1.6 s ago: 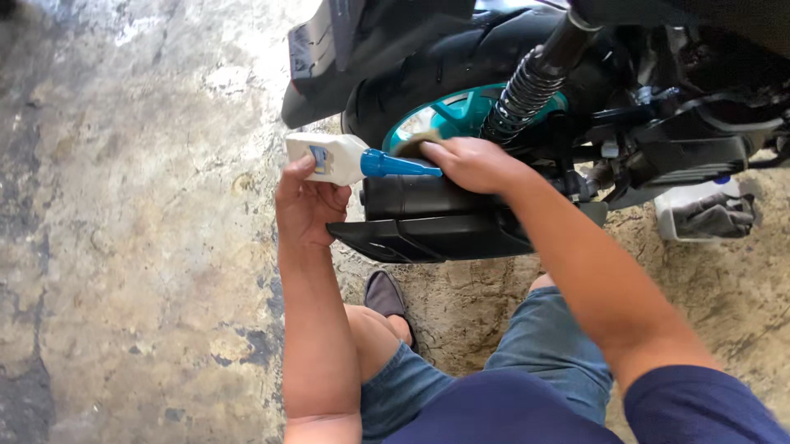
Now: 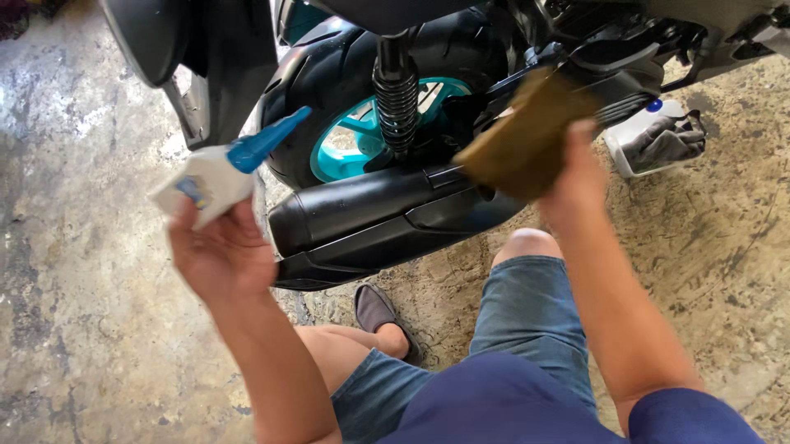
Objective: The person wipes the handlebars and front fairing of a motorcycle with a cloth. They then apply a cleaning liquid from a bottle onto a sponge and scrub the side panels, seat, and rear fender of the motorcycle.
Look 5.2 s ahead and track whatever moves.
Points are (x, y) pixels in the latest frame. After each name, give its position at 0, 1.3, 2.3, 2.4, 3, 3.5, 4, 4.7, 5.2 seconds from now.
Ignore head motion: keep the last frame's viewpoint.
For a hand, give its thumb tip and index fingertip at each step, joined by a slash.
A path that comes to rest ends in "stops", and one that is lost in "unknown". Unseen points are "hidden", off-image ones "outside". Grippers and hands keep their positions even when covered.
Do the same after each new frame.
white squeeze bottle with blue nozzle: (220, 176) (438, 143) (413, 132) (433, 129) (505, 134) (551, 128) (504, 132) (499, 131) (495, 127)
olive-brown cloth: (528, 136) (506, 126) (518, 168) (548, 187) hidden hidden hidden hidden hidden
left hand: (190, 200)/(208, 171) (403, 146)/(419, 135) (383, 145)/(396, 127) (395, 141)/(409, 123) (458, 136)/(475, 123) (499, 131)/(518, 124) (458, 137)/(479, 119) (453, 137)/(475, 124) (447, 134)/(470, 124)
right hand: (574, 145)/(562, 124) (499, 133)/(494, 151) (519, 199)/(513, 179) (532, 218)/(535, 197) (506, 211)/(492, 191) (522, 210)/(503, 189) (523, 180)/(498, 158) (436, 241)/(438, 227) (400, 252)/(398, 235)

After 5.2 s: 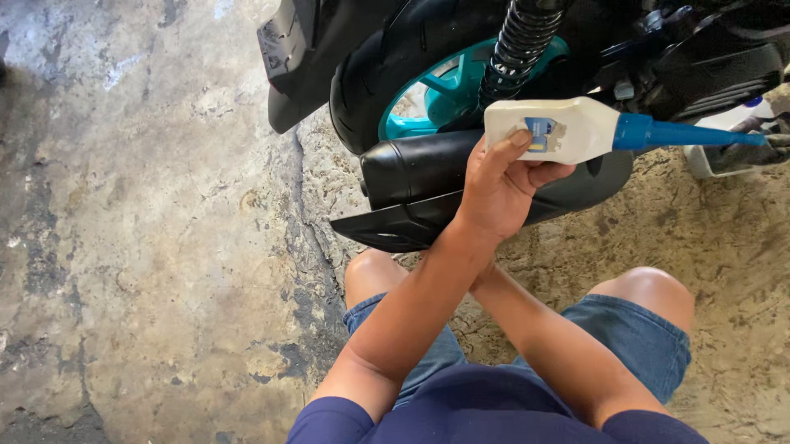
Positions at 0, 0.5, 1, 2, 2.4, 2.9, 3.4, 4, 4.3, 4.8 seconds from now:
white squeeze bottle with blue nozzle: (575, 131) (591, 140) (602, 139) (281, 153) (284, 142) (240, 153) (253, 124) (302, 35) (307, 46) (275, 163)
olive-brown cloth: hidden hidden hidden (405, 165) (399, 128) (428, 128) (465, 128) outside outside outside
left hand: (517, 135)/(543, 124) (527, 135)/(551, 125) (542, 140)/(572, 126) (258, 190)/(269, 160) (247, 175)/(262, 151) (204, 175)/(223, 147) (221, 153)/(225, 123) (332, 77)/(253, 22) (327, 82)/(255, 36) (255, 188)/(257, 170)
right hand: (433, 250)/(430, 232) (510, 223)/(485, 208) (612, 185)/(603, 170) (406, 190)/(415, 167) (395, 141)/(420, 142) (366, 133)/(371, 130) (475, 139)/(489, 114) (505, 40)/outside outside (406, 29)/outside

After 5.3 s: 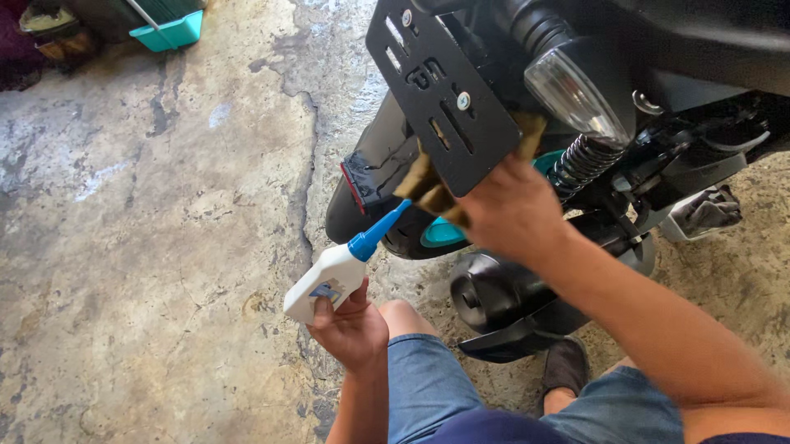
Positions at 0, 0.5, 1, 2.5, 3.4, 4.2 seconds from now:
white squeeze bottle with blue nozzle: (337, 273) (330, 274) (363, 266) (386, 263) (381, 259) (355, 281)
olive-brown cloth: (463, 179) (380, 165) (575, 126) (463, 40) (482, 111) (460, 142)
left hand: (319, 298)/(312, 272) (314, 300)/(313, 270) (341, 299)/(327, 266) (358, 286)/(364, 257) (360, 290)/(350, 264) (338, 323)/(313, 305)
right hand: (452, 209)/(439, 165) (389, 200)/(381, 167) (537, 155)/(538, 114) (467, 102)/(466, 36) (448, 144)/(459, 104) (428, 194)/(412, 161)

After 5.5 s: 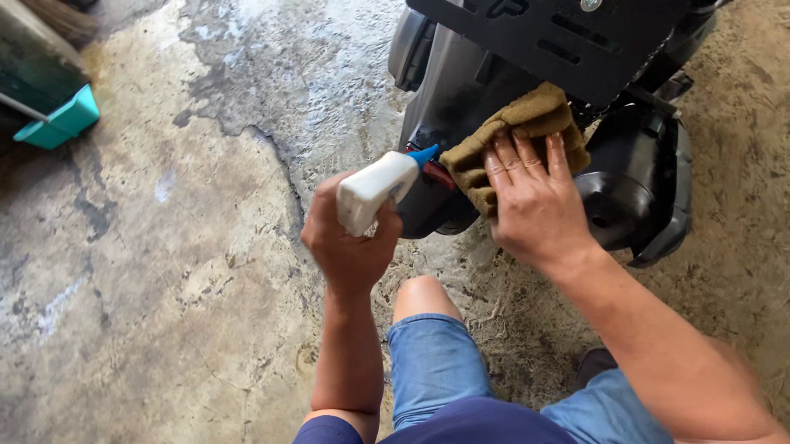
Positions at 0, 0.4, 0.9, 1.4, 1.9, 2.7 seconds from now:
white squeeze bottle with blue nozzle: (383, 184) (321, 196) (323, 242) (326, 249) (320, 253) (381, 260)
olive-brown cloth: (512, 142) (487, 154) (465, 162) (412, 192) (437, 174) (471, 233)
left hand: (383, 198)/(353, 178) (311, 221)/(294, 203) (316, 266)/(294, 247) (319, 277)/(294, 262) (306, 279)/(287, 264) (366, 274)/(352, 253)
right hand: (501, 194)/(494, 148) (463, 197)/(466, 160) (448, 199)/(437, 162) (406, 229)/(398, 196) (450, 182)/(450, 152) (457, 282)/(467, 242)

